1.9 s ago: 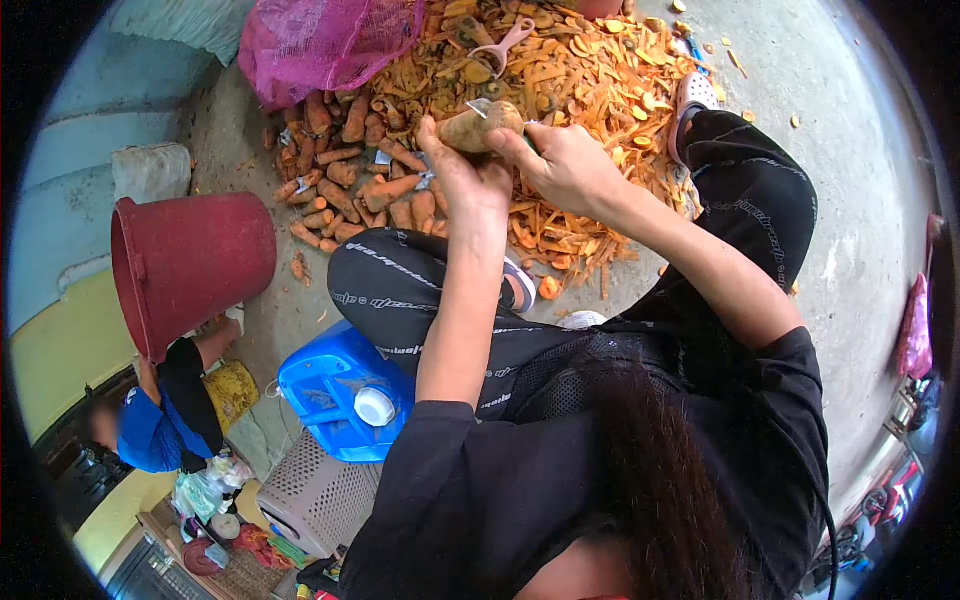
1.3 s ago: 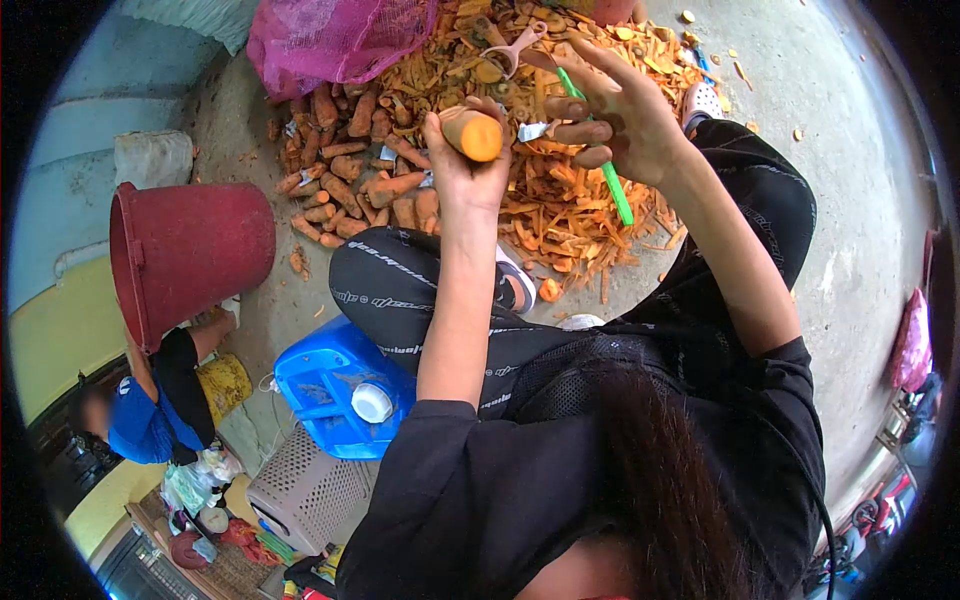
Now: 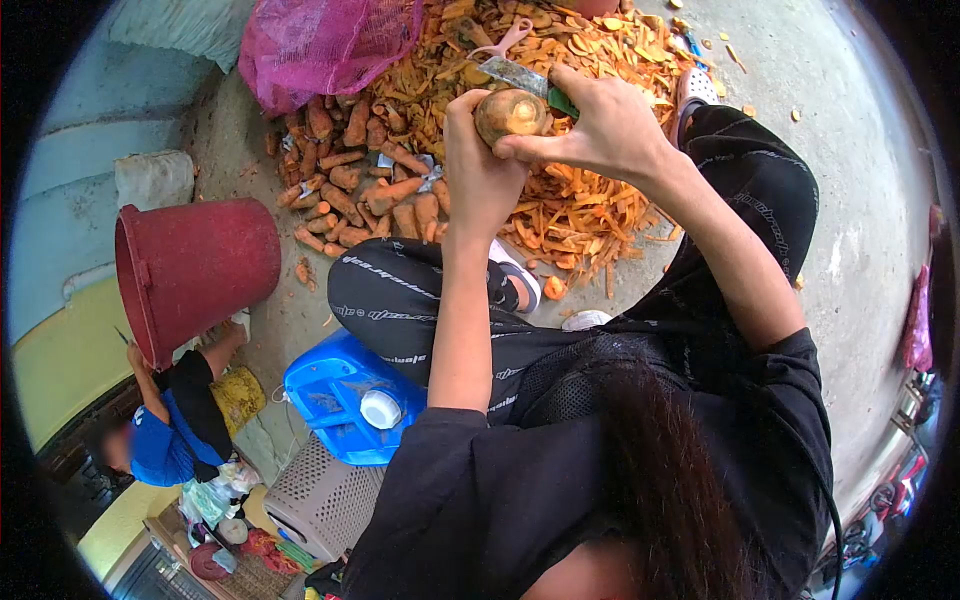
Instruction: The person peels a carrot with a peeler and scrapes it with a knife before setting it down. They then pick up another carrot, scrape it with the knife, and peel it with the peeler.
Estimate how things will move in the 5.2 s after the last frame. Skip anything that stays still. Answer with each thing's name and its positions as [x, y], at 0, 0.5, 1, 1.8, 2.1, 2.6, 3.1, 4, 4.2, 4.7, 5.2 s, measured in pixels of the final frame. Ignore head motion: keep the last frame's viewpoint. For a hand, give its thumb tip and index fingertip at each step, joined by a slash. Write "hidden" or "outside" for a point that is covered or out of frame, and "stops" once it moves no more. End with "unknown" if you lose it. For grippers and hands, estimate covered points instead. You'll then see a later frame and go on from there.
large thick carrot: [510, 118] [506, 121] [501, 124] [497, 127] [476, 124] [456, 136] [477, 136] [401, 170] [393, 174] [417, 152] [480, 143]
green utility knife: [558, 99] [547, 119] [539, 128] [529, 138] [567, 146] [559, 93] [533, 62] [552, 81] stops
pink Y-shaped peeler: [501, 45] [501, 45] [501, 45] [501, 45] [501, 45] [501, 45] [501, 45] [501, 45] [502, 51] [525, 35] [518, 28]
left hand: [531, 137]/[490, 99] [511, 143]/[482, 106] [521, 151]/[480, 121] [513, 145]/[477, 128] [511, 137]/[468, 127] [424, 109]/[458, 106] [429, 112]/[487, 99] [370, 163]/[394, 128] [365, 152]/[410, 107] [379, 142]/[441, 99] [444, 115]/[476, 111]
right hand: [510, 159]/[552, 84] [497, 154]/[560, 135] [497, 146]/[552, 133] [489, 140]/[526, 152] [519, 73]/[511, 113] [534, 53]/[532, 74] [490, 88]/[533, 70] [540, 59]/[557, 53] [511, 46]/[538, 45] [512, 27]/[524, 34] outside/[486, 1]

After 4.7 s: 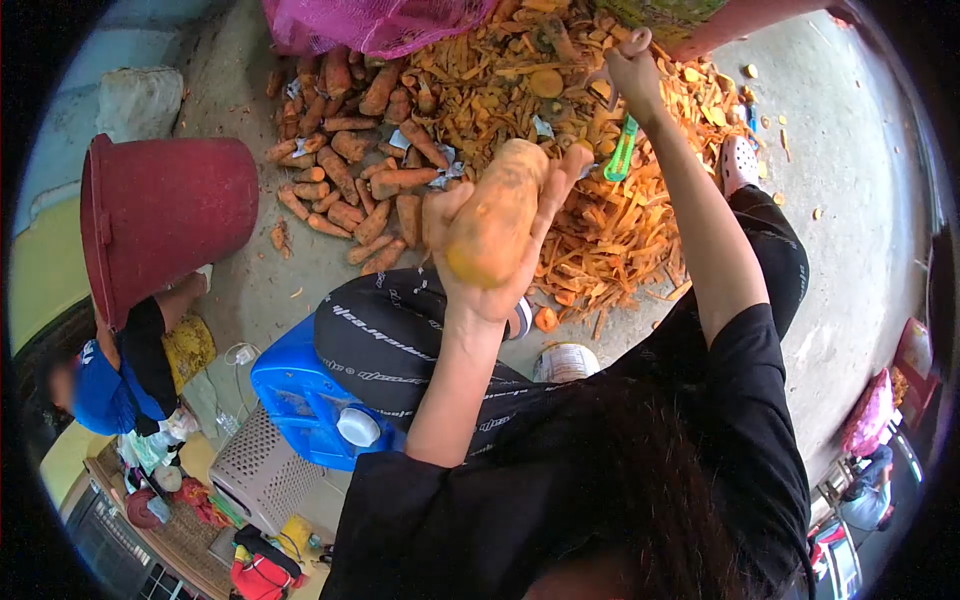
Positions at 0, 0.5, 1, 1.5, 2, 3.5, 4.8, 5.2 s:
large thick carrot: [497, 213] [571, 222] [593, 232] [593, 235] [627, 295] [581, 236] [633, 295] [622, 271]
pink Y-shaped peeler: [619, 67] [728, 174] [740, 341] [703, 320] [701, 269] [705, 327] [735, 259] [732, 299]
left hand: [451, 184]/[544, 149] [547, 179]/[577, 177] [565, 187]/[609, 187] [570, 204]/[606, 206] [610, 230]/[646, 206] [526, 197]/[618, 221] [604, 245]/[646, 238] [598, 226]/[642, 236]
right hand: [605, 50]/[611, 59] [717, 82]/[668, 65] [745, 235]/[687, 273] [700, 218]/[658, 251] [681, 178]/[649, 214] [712, 236]/[647, 268] [765, 136]/[708, 164] [746, 93]/[729, 52]

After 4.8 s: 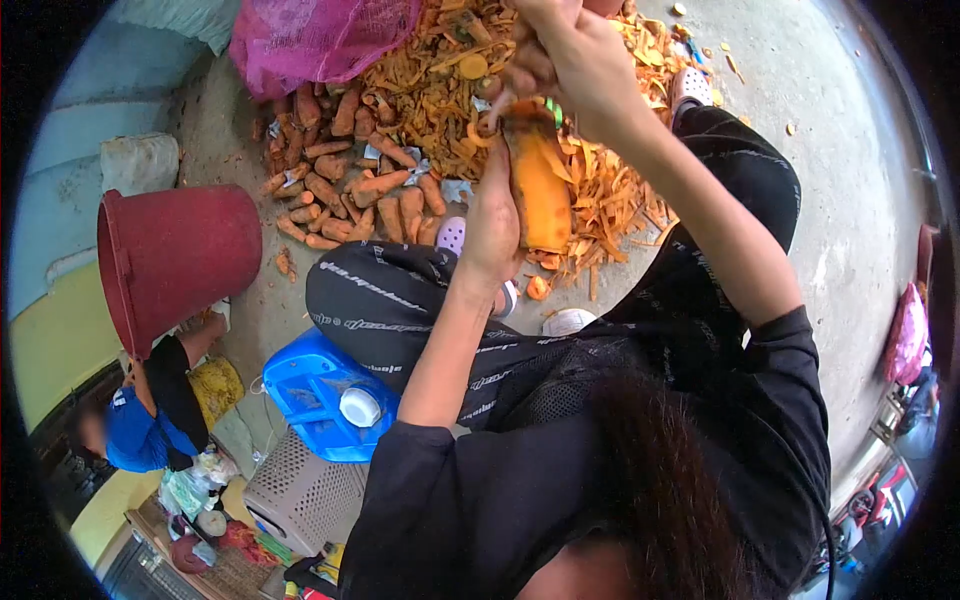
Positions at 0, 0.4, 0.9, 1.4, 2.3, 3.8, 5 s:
large thick carrot: [538, 180] [517, 160] [485, 157] [485, 156] [503, 159] [475, 155] [489, 162]
pink Y-shaped peeler: [528, 63] [529, 83] [529, 113] [523, 121] [565, 44] [527, 120] [529, 121]
left hand: [487, 138]/[535, 130] [476, 125]/[526, 126] [434, 133]/[485, 124] [441, 139]/[492, 123] [451, 127]/[494, 114] [432, 136]/[482, 122] [447, 141]/[499, 134]
right hand: outside/[521, 34] outside [525, 21]/[524, 80] [499, 55]/[496, 110] outside [531, 27]/[525, 85] [519, 40]/[526, 102]

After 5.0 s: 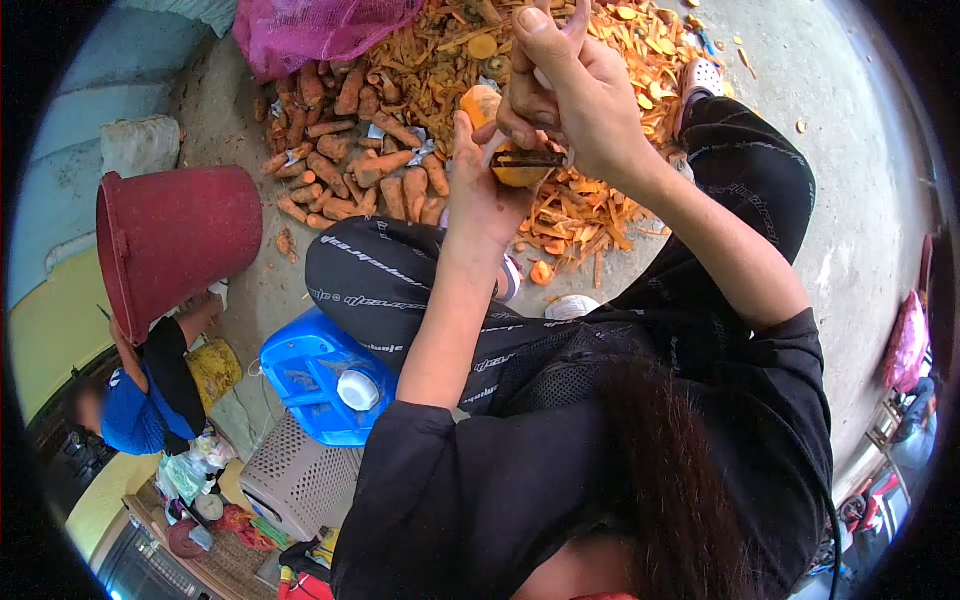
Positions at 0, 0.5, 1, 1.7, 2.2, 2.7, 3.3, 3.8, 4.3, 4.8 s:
large thick carrot: [498, 138] [501, 135] [506, 133] [531, 143] [486, 126] [480, 132] [500, 130] [534, 135] [549, 156] [509, 137]
pink Y-shaped peeler: [545, 90] [540, 80] [551, 103] [581, 12] [552, 38] [541, 87] [541, 94] [574, 7] [576, 2] [584, 10]
left hand: [455, 116]/[510, 109] [460, 110]/[515, 101] [453, 113]/[518, 108] [483, 110]/[543, 113] [439, 98]/[492, 90] [439, 109]/[487, 94] [450, 109]/[512, 101] [485, 105]/[542, 109] [501, 118]/[556, 118] [463, 106]/[500, 96]
right hand: [536, 7]/[542, 71] outside/[536, 53] [521, 8]/[542, 72] outside [515, 50]/[534, 31] [521, 17]/[519, 83] [511, 2]/[528, 73] outside outside outside

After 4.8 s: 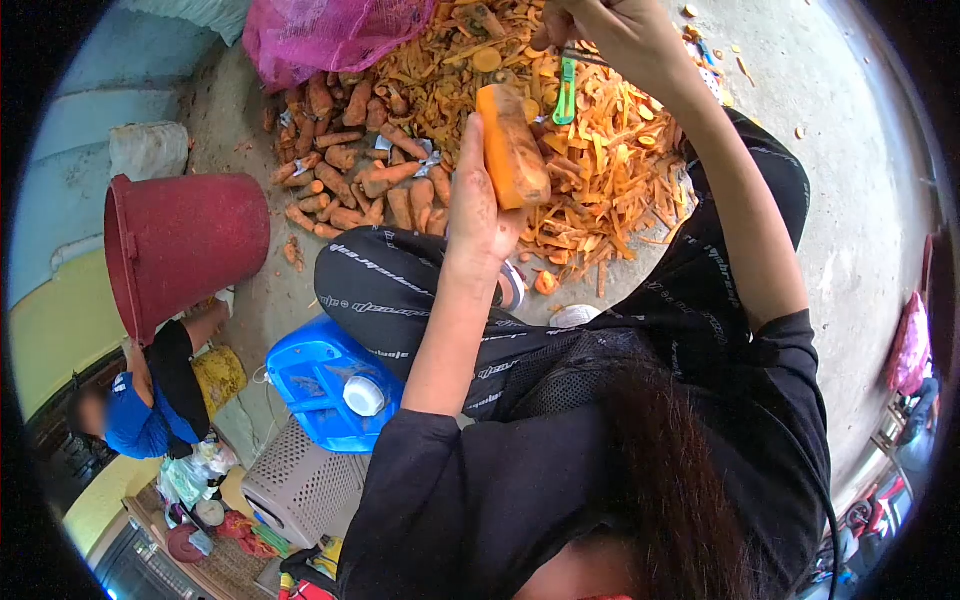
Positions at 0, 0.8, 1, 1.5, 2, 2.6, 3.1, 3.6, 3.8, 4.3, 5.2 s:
large thick carrot: [513, 147] [488, 134] [499, 143] [500, 138] [549, 163] [495, 140] [546, 167] [515, 147] [505, 145] [497, 144] [480, 141]
pink Y-shaped peeler: [582, 26] [543, 106] [547, 86] [540, 108] [562, 26] [534, 109] [553, 72] [568, 14] [567, 21] [572, 71] [542, 91]
left hand: [470, 118]/[504, 108] [450, 126]/[499, 107] [457, 116]/[502, 99] [464, 126]/[502, 104] [501, 126]/[566, 123] [460, 124]/[499, 107] [486, 117]/[533, 104] [475, 109]/[521, 112] [460, 116]/[499, 107] [448, 114]/[500, 101] [443, 114]/[491, 103]
right hand: outside [519, 59]/[521, 109] [556, 13]/[544, 61] [506, 41]/[519, 95] outside [500, 52]/[526, 125] outside/[551, 24] outside outside outside/[555, 16] [534, 19]/[543, 60]

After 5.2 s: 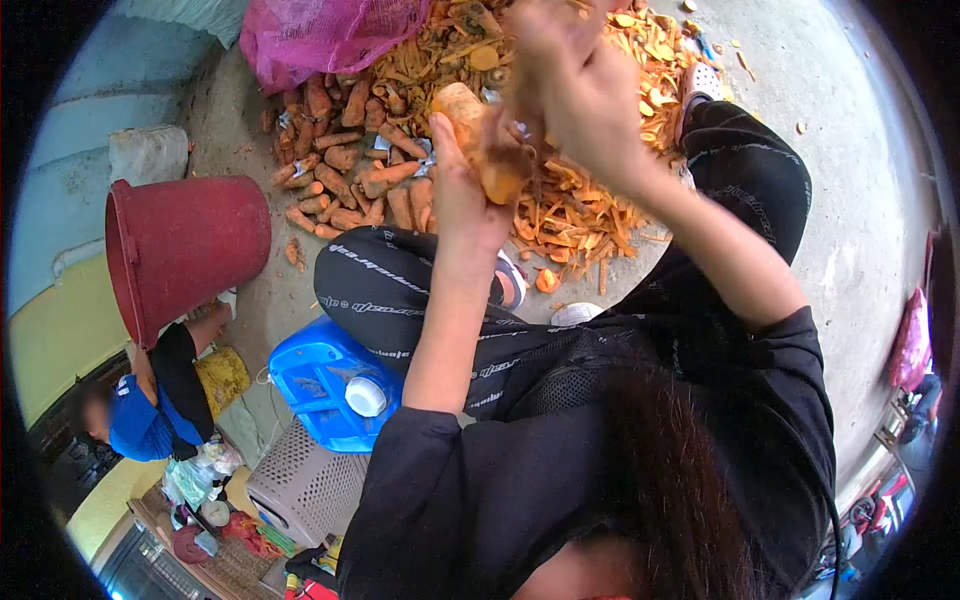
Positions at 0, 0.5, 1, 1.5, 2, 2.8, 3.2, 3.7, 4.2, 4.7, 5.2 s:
large thick carrot: [475, 141] [490, 140] [528, 167] [499, 146] [487, 137] [501, 139] [527, 158] [526, 155] [506, 149] [510, 162] [542, 171]
pink Y-shaped peeler: [534, 90] [540, 103] [544, 84] [521, 48] [532, 52] [557, 62] [548, 85] [550, 92] [554, 100] [536, 114] [567, 17]
left hand: [437, 115]/[486, 103] [449, 117]/[507, 105] [479, 116]/[536, 101] [446, 117]/[489, 99] [437, 113]/[490, 99] [452, 111]/[498, 93] [481, 122]/[506, 100] [468, 117]/[540, 116] [462, 119]/[507, 102] [457, 124]/[516, 108] [493, 131]/[550, 120]
right hand: [524, 17]/[535, 59] [509, 27]/[526, 92] outside/[526, 31] [483, 73]/[522, 76] outside outside/[567, 6] outside/[528, 49] outside outside/[541, 57] [488, 43]/[520, 109] outside

